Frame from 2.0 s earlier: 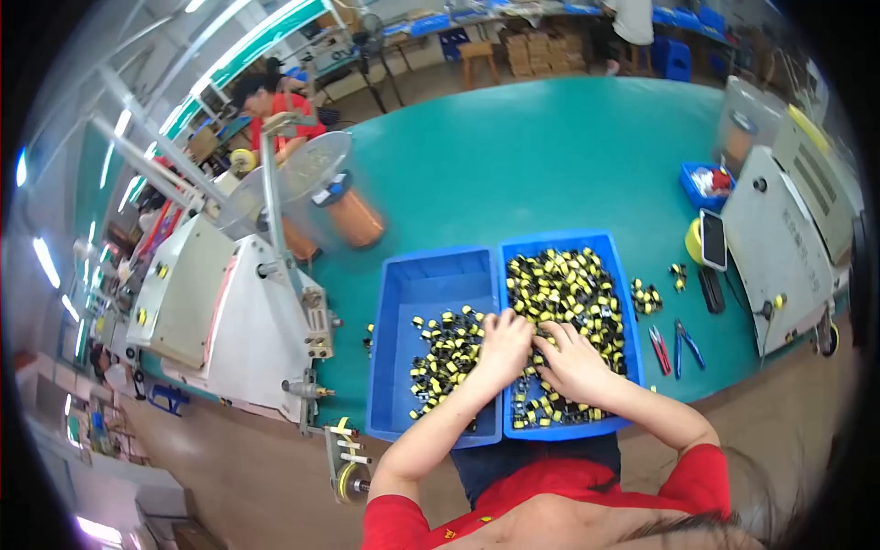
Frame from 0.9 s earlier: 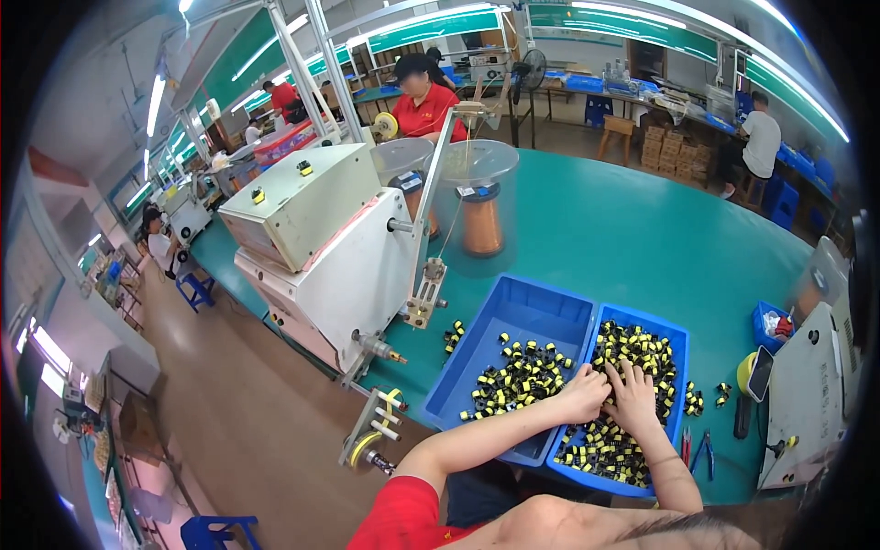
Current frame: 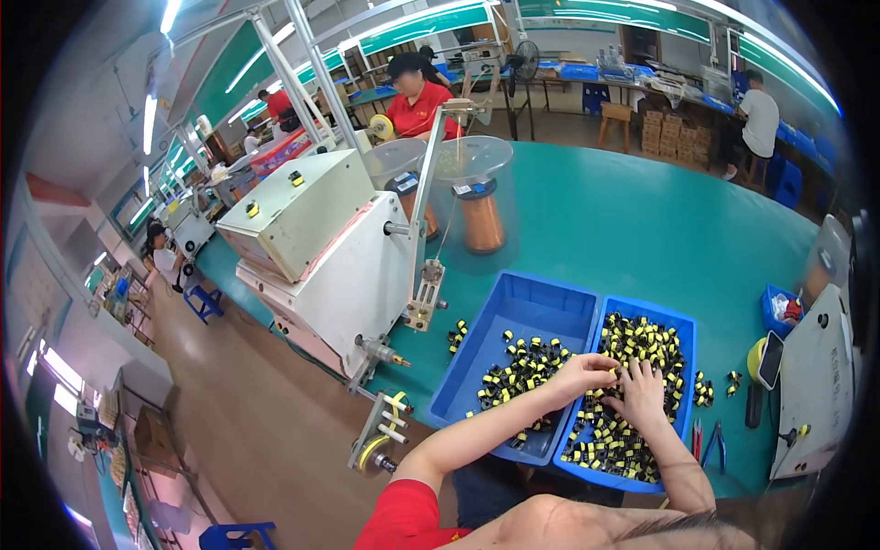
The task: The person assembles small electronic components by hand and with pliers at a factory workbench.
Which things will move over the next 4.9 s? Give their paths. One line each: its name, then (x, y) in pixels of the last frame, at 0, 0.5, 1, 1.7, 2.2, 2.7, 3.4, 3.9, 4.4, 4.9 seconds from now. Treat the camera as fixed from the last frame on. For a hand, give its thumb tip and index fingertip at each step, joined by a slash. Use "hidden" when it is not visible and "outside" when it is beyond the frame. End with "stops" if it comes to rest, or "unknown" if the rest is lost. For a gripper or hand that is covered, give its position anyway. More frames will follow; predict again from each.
left hand: (611, 375)/(617, 365) (596, 358)/(609, 348) (593, 359)/(608, 349) (603, 368)/(602, 345) (607, 382)/(602, 365) (602, 372)/(601, 352) (597, 378)/(602, 364) stops
right hand: (607, 402)/(624, 371) (601, 400)/(618, 378) (598, 404)/(618, 381) (617, 376)/(624, 368) (615, 381)/(621, 377) (613, 380)/(616, 381) (628, 365)/(623, 374) (639, 360)/(634, 372) (618, 368)/(637, 371) (612, 369)/(630, 368)

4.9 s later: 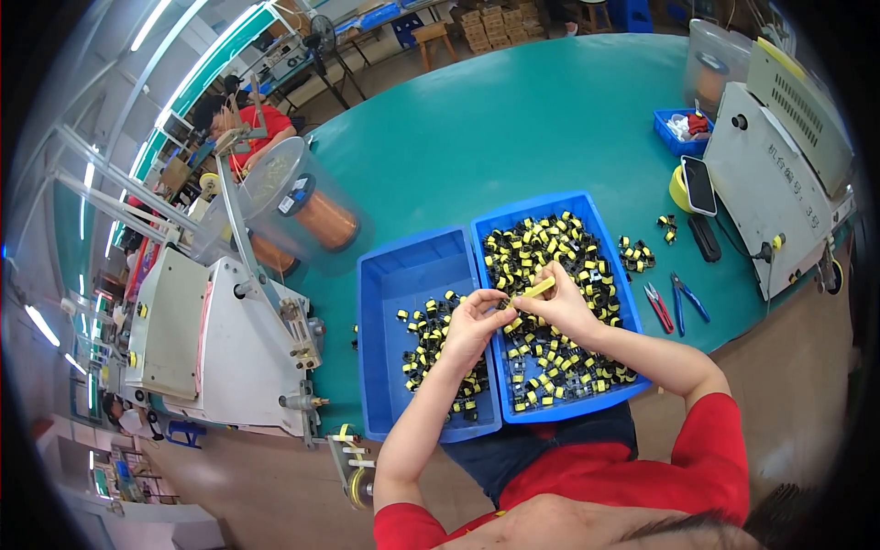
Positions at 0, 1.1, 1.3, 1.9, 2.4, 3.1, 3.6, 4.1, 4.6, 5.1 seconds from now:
left hand: (509, 311)/(504, 293) (519, 306)/(519, 289) (520, 305)/(520, 289) (512, 308)/(514, 290) (518, 307)/(517, 290) (514, 306)/(521, 289) (509, 306)/(523, 290) (515, 306)/(520, 289) (509, 314)/(516, 297) (513, 308)/(524, 291)

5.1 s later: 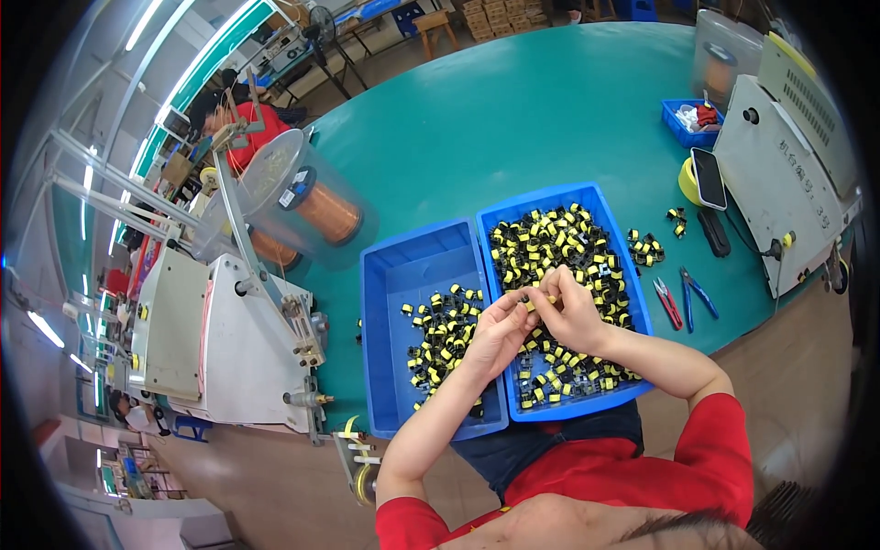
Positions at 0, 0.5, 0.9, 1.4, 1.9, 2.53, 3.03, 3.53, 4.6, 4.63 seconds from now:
black bobbin coil with yellow tape: (529, 305) (529, 304) (531, 306) (528, 303) (514, 306) (518, 306) (512, 309) (515, 309) (513, 299) (512, 300)
left hand: (520, 304)/(532, 285) (521, 301)/(529, 284) (521, 305)/(531, 291) (516, 303)/(528, 287) (497, 301)/(516, 291) (505, 301)/(515, 292) (496, 302)/(514, 294) (497, 300)/(519, 292) (518, 303)/(516, 279) (516, 304)/(515, 280)

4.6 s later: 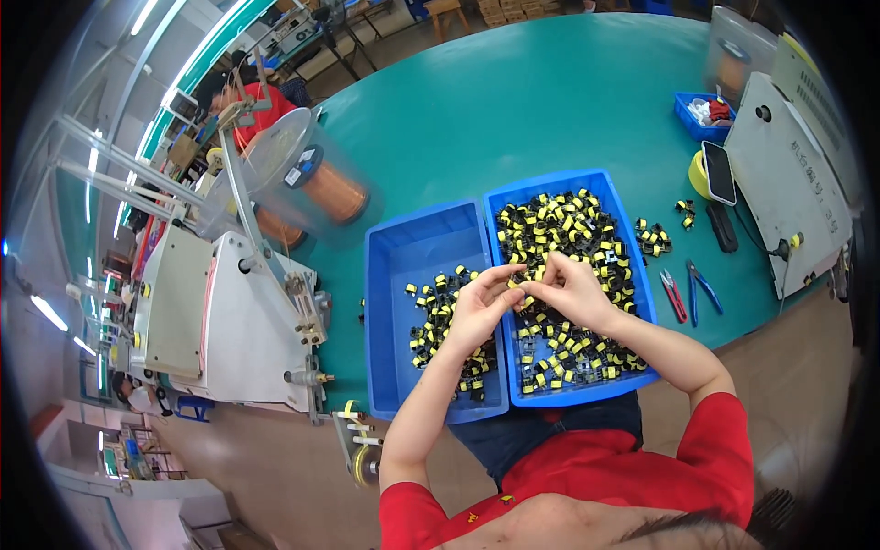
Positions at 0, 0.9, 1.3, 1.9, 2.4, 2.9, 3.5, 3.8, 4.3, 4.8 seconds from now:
black bobbin coil with yellow tape: hidden hidden hidden hidden (503, 264) (517, 282) (501, 276) (497, 287) (496, 293) (501, 305)
left hand: (520, 289)/(520, 265) (470, 296)/(457, 281) (477, 272)/(465, 269) (479, 265)/(473, 266) (500, 273)/(500, 259) (518, 293)/(519, 266) (489, 279)/(502, 254) (494, 281)/(508, 261) (517, 290)/(514, 264) (528, 298)/(516, 267)
right hand: (527, 286)/(547, 287) (546, 299)/(538, 281) (554, 297)/(542, 281) (557, 298)/(547, 281) (553, 305)/(545, 285) (535, 279)/(524, 289) (543, 283)/(522, 304) (542, 285)/(522, 311) (551, 280)/(527, 297) (542, 295)/(528, 294)

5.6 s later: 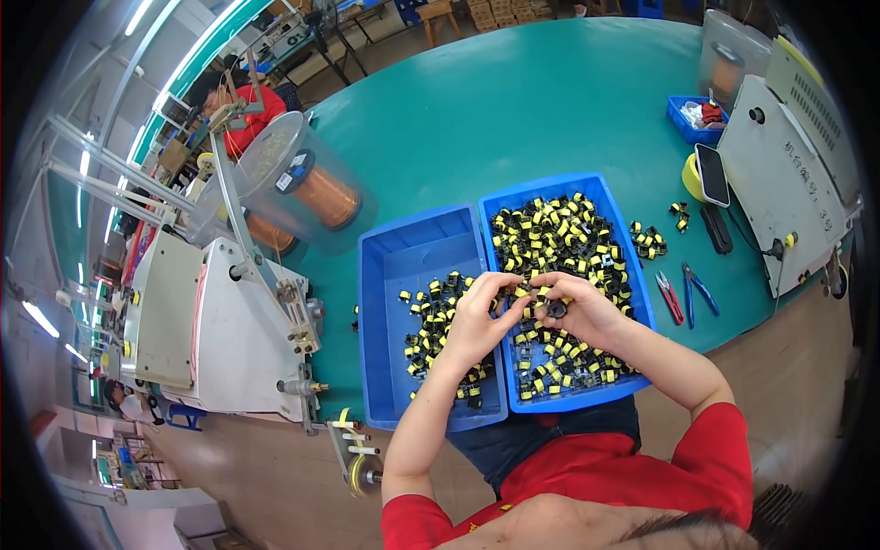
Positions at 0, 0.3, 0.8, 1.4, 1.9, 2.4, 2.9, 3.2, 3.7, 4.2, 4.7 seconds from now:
black bobbin coil with yellow tape: (490, 308) (487, 308) (495, 313) (505, 319) hidden hidden hidden hidden hidden hidden hidden
handful of yellow-taped black coils: (553, 305) (555, 302) (552, 303) (556, 306) (554, 307) (559, 316) (544, 302) (539, 302) (534, 299) (502, 280) (473, 283)
left hand: (522, 299)/(519, 280) (498, 282)/(507, 272) (538, 308)/(532, 276) (490, 279)/(517, 298) (512, 286)/(522, 287) (539, 310)/(534, 285) (488, 272)/(507, 279) (459, 280)/(446, 272) (530, 309)/(528, 281) (489, 280)/(503, 262) (477, 284)/(477, 267)
right hand: (553, 287)/(535, 282) (550, 271)/(541, 288) (545, 275)/(538, 297) (550, 276)/(534, 286) (549, 277)/(532, 286) (550, 278)/(544, 296) (548, 305)/(536, 290) (547, 288)/(529, 297) (542, 283)/(526, 271) (545, 327)/(527, 301) (553, 328)/(534, 296)

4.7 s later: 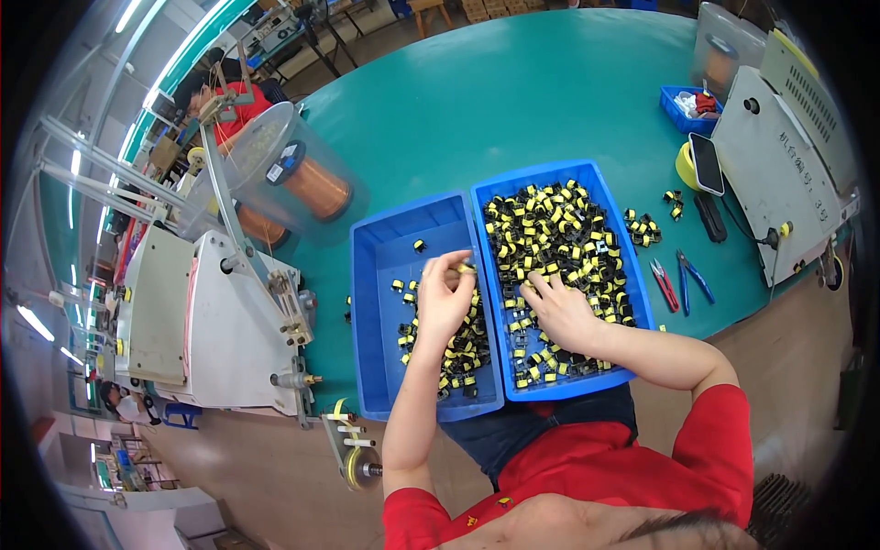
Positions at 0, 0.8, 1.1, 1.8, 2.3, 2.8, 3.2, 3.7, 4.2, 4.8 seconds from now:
black bobbin coil with yellow tape: hidden hidden hidden (496, 275) (505, 275) (498, 292) (499, 306) stops
handful of yellow-taped black coils: hidden hidden (535, 290) (546, 286) (552, 287) (552, 290) (553, 292) (549, 296) (545, 286) (541, 285)
left hand: (470, 272)/(470, 255) (510, 311)/(514, 306) (512, 314)/(517, 311) (480, 263)/(499, 255) (492, 269)/(508, 256) (518, 285)/(517, 269) (494, 269)/(506, 277) (506, 273)/(522, 265) (495, 268)/(512, 264) (514, 279)/(517, 271)
right hand: (547, 316)/(528, 284) (541, 316)/(527, 291) (540, 304)/(533, 281) (542, 265)/(523, 269) (544, 264)/(520, 264) (543, 262)/(530, 265) (543, 258)/(525, 273) (540, 271)/(522, 265) (530, 283)/(527, 285) (527, 299)/(532, 265)

